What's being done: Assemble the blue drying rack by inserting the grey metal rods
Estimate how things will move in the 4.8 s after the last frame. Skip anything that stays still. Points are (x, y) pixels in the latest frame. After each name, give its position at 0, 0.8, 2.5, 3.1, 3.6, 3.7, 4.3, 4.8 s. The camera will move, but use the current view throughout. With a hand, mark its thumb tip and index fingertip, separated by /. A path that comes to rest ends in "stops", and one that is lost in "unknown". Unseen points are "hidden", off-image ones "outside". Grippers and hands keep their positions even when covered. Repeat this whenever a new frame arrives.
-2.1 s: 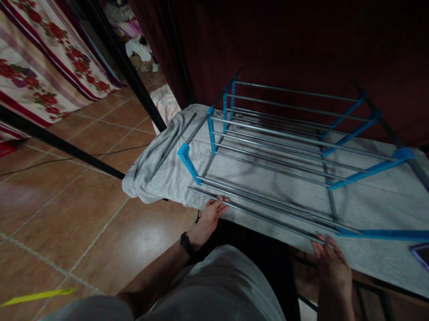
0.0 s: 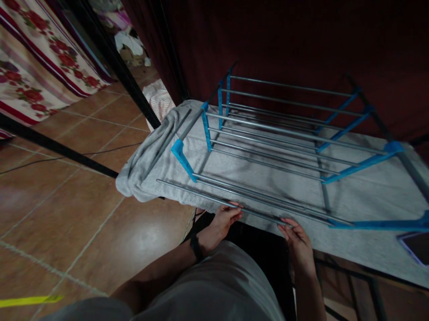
grey metal rod: (224, 202) (219, 200) (254, 213) (257, 213) (253, 211) (256, 214) (249, 209) (233, 206)
left hand: (243, 210)/(238, 207) (245, 213)/(241, 210) (194, 185)/(194, 188) (189, 186)/(192, 186) (202, 190)/(203, 192) (206, 191)/(206, 193) (225, 201)/(220, 198) (238, 211)/(234, 206)
right hand: (288, 227)/(286, 222) (278, 223)/(275, 222) unknown

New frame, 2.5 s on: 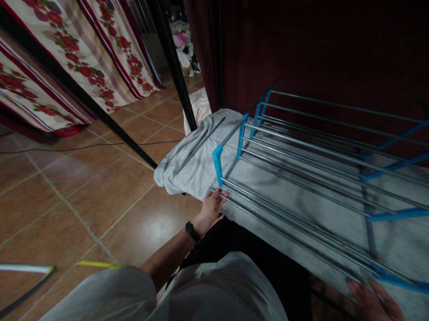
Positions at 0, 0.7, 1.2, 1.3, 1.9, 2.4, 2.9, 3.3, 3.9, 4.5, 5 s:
grey metal rod: (279, 231) (282, 232) (277, 229) (281, 233) (273, 226) (257, 218) (248, 212) (246, 209) (235, 190) (273, 156) (382, 159)
left hand: (220, 188)/(220, 190) (215, 188)/(217, 189) (227, 195)/(228, 196) (230, 197)/(231, 198) (249, 210)/(244, 207) (262, 224)/(257, 218) (267, 225)/(262, 220) (269, 223)/(263, 219) (279, 230)/(277, 226) (283, 235)/(286, 227) (284, 231)/(287, 223)

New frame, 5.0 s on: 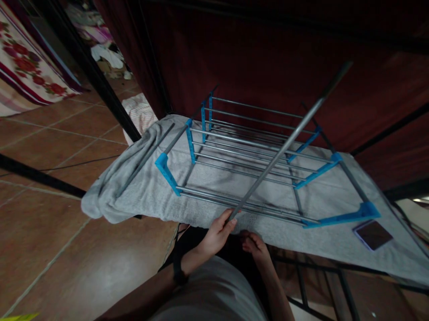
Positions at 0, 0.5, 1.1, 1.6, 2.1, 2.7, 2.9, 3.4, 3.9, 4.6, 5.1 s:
grey metal rod: (285, 147) (294, 187) (249, 220) (251, 223) (258, 226) (258, 224) (257, 223) (245, 219) (243, 217) (243, 215) (236, 214)
left hand: (238, 221)/(241, 213) (229, 220)/(231, 221) (216, 222)/(218, 218) (215, 221)/(219, 218) (217, 219)/(228, 217) (218, 217)/(228, 214) (216, 218)/(223, 215) (197, 211)/(197, 208) (198, 206)/(193, 205) (189, 201)/(187, 197) unknown
right hand: (247, 238)/(243, 237) (261, 228)/(258, 226) (290, 225)/(288, 221) (291, 232)/(290, 230) (296, 236)/(295, 234) unknown

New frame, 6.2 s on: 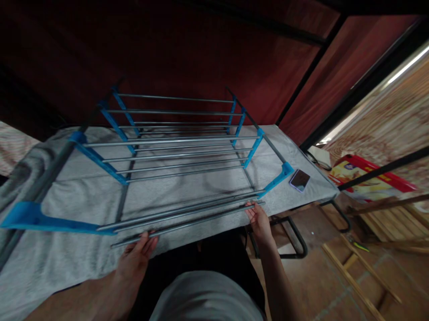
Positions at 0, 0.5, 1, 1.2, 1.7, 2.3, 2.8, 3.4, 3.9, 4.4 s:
grey metal rod: (194, 223) (199, 223) (205, 222) (207, 221) (207, 222) (207, 223) (208, 223) (210, 224) (213, 223) (213, 222)
left hand: (150, 236)/(144, 239) (151, 234)/(145, 243) (155, 235)/(151, 240) (157, 234)/(153, 241) (162, 236)/(166, 242) (161, 244)/(164, 234) (146, 247)/(152, 240) (145, 250)/(156, 237) (147, 249)/(159, 236) (156, 244)/(158, 238)

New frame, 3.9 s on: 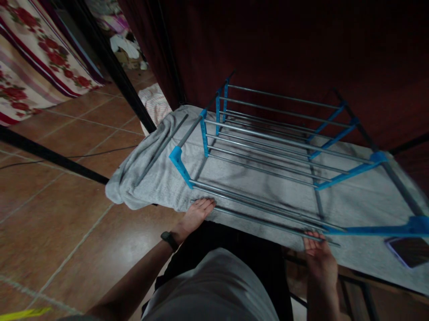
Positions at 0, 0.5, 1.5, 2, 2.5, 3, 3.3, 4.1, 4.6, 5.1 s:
left hand: (207, 210)/(217, 205) (215, 210)/(216, 207) stops

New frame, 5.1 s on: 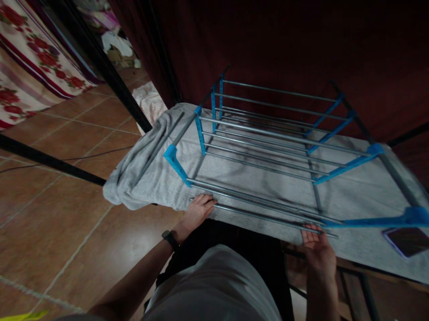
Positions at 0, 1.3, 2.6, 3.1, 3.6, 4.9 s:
grey metal rod: (261, 217) (262, 217) (261, 216) (251, 213) stops

